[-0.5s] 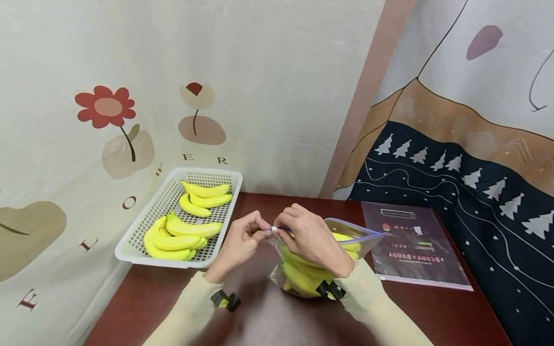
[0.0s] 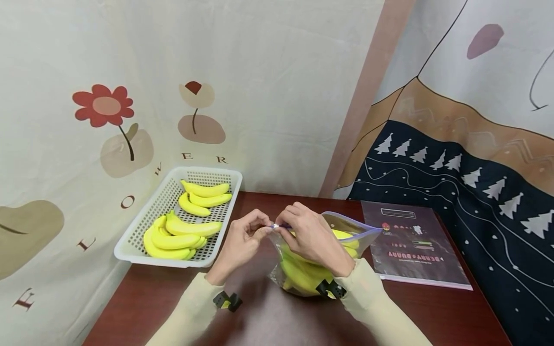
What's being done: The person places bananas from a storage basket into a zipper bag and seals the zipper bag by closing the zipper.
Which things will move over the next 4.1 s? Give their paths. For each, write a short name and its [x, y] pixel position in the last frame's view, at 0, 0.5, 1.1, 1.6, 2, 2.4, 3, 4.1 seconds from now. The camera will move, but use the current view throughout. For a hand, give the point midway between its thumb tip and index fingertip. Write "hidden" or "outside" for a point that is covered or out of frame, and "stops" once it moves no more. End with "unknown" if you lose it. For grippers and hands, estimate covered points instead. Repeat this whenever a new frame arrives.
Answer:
left hand: [264, 229] [266, 228] [261, 227] [272, 226] [276, 230] [272, 231] [270, 230] [265, 227]
right hand: [269, 229] [270, 230] [284, 230] [283, 229] [280, 232] [282, 234] [292, 232] [320, 230]

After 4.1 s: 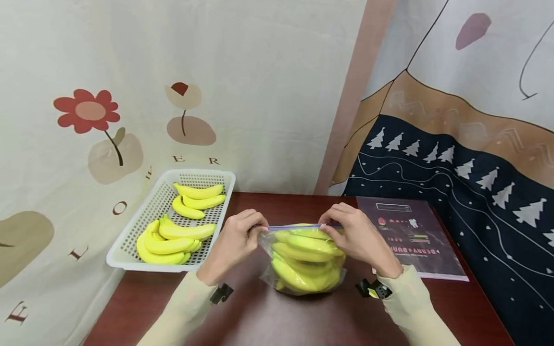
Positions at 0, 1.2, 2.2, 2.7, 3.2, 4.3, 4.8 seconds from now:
purple-zip bag filled with bananas: [304, 259] [300, 258] [298, 255] [296, 243] [284, 230] [271, 220] [268, 220]
left hand: [257, 228] [251, 227] [250, 217] [250, 227] [253, 229] [238, 203] [234, 202]
right hand: [313, 229] [341, 229] [319, 245] [312, 235] [302, 219] [284, 211] [279, 208]

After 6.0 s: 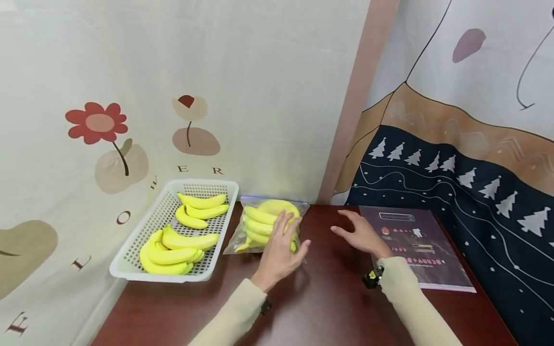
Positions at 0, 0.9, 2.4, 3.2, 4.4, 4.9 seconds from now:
pink-zip printed bag: [413, 247] [412, 249] [405, 253] [401, 260] [394, 269] [390, 269]
left hand: [297, 230] [359, 272] [352, 274] [373, 282] [358, 276] [352, 273]
right hand: [329, 220] [376, 230] [379, 243] [380, 245] [377, 252] [373, 252]

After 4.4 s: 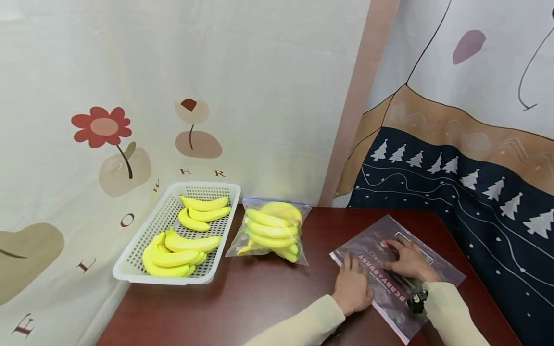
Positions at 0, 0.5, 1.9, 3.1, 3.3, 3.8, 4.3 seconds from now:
pink-zip printed bag: [396, 271] [392, 271] [386, 269] [383, 266] [380, 266] [360, 262] [339, 247]
left hand: [361, 279] [354, 275] [328, 262] [332, 267] [334, 265] [327, 257] [294, 240]
right hand: [379, 255] [376, 255] [345, 273] [343, 272] [343, 266] [344, 255] [367, 241]

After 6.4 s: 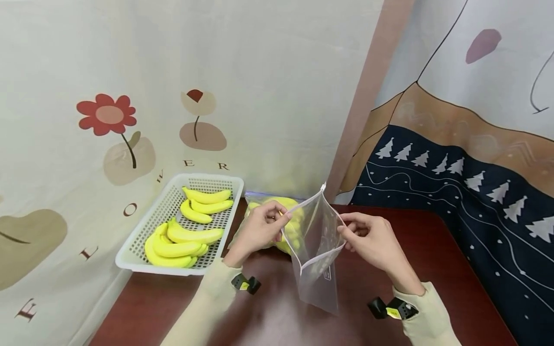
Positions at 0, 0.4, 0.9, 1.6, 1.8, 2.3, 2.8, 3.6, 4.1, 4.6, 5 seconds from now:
pink-zip printed bag: [317, 248] [317, 254] [319, 256] stops
bunch of three bananas: [177, 246] [177, 246] [177, 246] [177, 246] [177, 246] [183, 247] [183, 247] [188, 243] [195, 236] [206, 228] [218, 216]
left hand: [283, 218] [283, 219] [274, 223] [222, 228] [206, 233] [179, 250] [164, 254] [168, 252] [178, 249] [190, 237] [202, 224]

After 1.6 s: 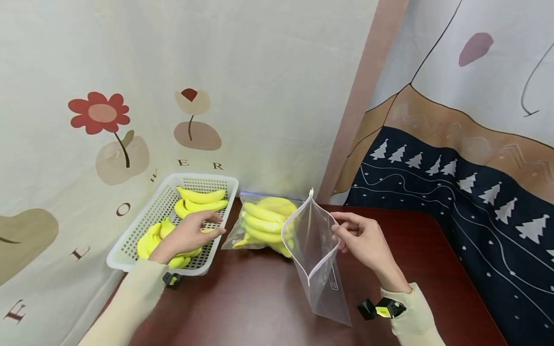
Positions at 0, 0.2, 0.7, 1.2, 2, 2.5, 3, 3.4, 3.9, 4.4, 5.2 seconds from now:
pink-zip printed bag: [315, 257] [315, 257] [317, 256] [317, 256] [317, 258] [318, 256] [317, 255] [316, 255] [314, 252] [312, 254] [314, 272]
bunch of three bananas: [164, 244] [164, 244] [175, 247] [176, 247] [182, 243] [188, 237] [199, 228] [211, 216] [234, 208] [253, 195] [290, 214]
left hand: [216, 228] [200, 233] [172, 250] [157, 255] [161, 252] [171, 249] [183, 237] [196, 224] [217, 213] [235, 193] [273, 209]

